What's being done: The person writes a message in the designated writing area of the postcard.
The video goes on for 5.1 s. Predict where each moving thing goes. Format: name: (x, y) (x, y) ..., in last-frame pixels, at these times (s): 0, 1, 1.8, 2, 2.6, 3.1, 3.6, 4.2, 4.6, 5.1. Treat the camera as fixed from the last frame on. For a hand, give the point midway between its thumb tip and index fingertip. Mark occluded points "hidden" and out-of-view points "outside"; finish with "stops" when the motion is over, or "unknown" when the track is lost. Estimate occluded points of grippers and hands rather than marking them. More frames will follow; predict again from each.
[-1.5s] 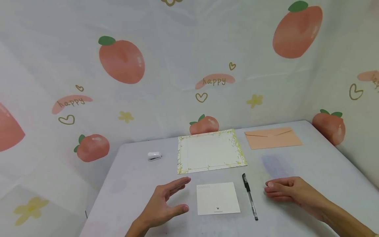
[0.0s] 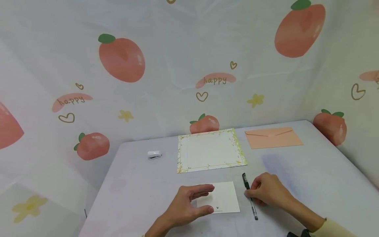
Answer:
black gel pen with clear barrel: (250, 197) (241, 189) (232, 200) (231, 199) (229, 191) (232, 194) (231, 196) (232, 203) (234, 207) (237, 212)
pen cap with black clip: (245, 178) (226, 177) (212, 201) (211, 200) (208, 195) (210, 197) (208, 200) (209, 206) (211, 210) (211, 215)
left hand: (212, 201) (217, 198) (216, 202) (214, 203) (210, 198) (213, 200) (215, 203) (213, 210) (213, 214) (215, 220)
right hand: (249, 197) (241, 194) (226, 204) (225, 203) (226, 193) (219, 196) (216, 199) (219, 206) (219, 211) (221, 216)

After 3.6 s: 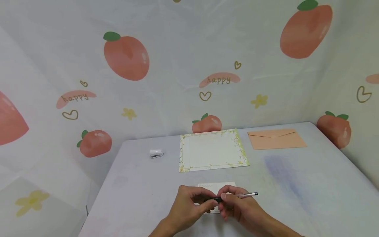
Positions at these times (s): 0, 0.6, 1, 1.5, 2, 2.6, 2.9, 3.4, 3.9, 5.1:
black gel pen with clear barrel: (233, 197) (234, 203) (236, 208) (239, 213) (249, 211) (280, 194) (279, 191) (271, 187) (261, 185) (251, 187)
pen cap with black clip: (210, 200) (211, 206) (213, 210) (213, 215) (198, 208) (182, 202) (176, 198) (170, 192) (169, 194) (168, 204)
left hand: (217, 203) (215, 210) (215, 214) (217, 220) unknown
right hand: (219, 199) (221, 206) (221, 211) (223, 216) (236, 211) (266, 195) (264, 191) (256, 188) (247, 186) (237, 187)

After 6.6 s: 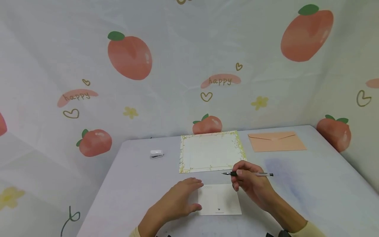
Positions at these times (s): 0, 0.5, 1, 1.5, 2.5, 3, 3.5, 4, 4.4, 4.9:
black gel pen with clear barrel: (248, 174) (240, 169) (234, 171) (227, 175) (223, 181) (222, 183) (222, 184) (222, 184) stops
left hand: (201, 198) (204, 208) (205, 205) (203, 204) stops
right hand: (235, 174) (226, 169) (220, 171) (213, 178) (210, 185) (210, 186) (211, 186) (210, 187) stops

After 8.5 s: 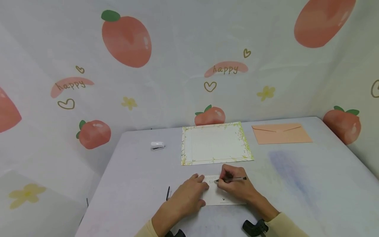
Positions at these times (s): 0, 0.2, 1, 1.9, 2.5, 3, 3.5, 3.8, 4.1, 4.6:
black gel pen with clear barrel: (230, 180) (230, 179) (231, 179) (231, 180) (231, 180) (236, 171) (249, 168) (269, 177) (282, 189) (282, 199)
right hand: (220, 183) (219, 182) (220, 182) (221, 183) (222, 183) (222, 172) (235, 169) (254, 177) (268, 188) (268, 198)

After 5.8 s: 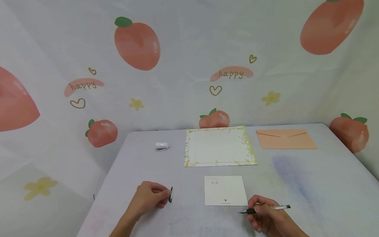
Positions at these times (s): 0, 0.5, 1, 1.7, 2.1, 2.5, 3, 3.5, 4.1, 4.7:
black gel pen with clear barrel: (265, 209) (265, 208) (264, 207) (252, 209) (247, 210) (244, 213) (243, 213) (236, 219) (233, 214) (239, 211)
pen cap with black clip: (171, 195) (174, 192) (204, 203) (224, 210) (225, 211) (225, 212) (224, 213) (218, 203) (231, 194) (235, 191)
left hand: (167, 196) (172, 199) (203, 208) (223, 215) (225, 217) (225, 218) (225, 218) (220, 207) (232, 192) (233, 191)
right hand: (252, 210) (253, 209) (252, 207) (240, 210) (237, 210) (237, 214) (235, 215) (243, 220) (233, 222) (238, 217)

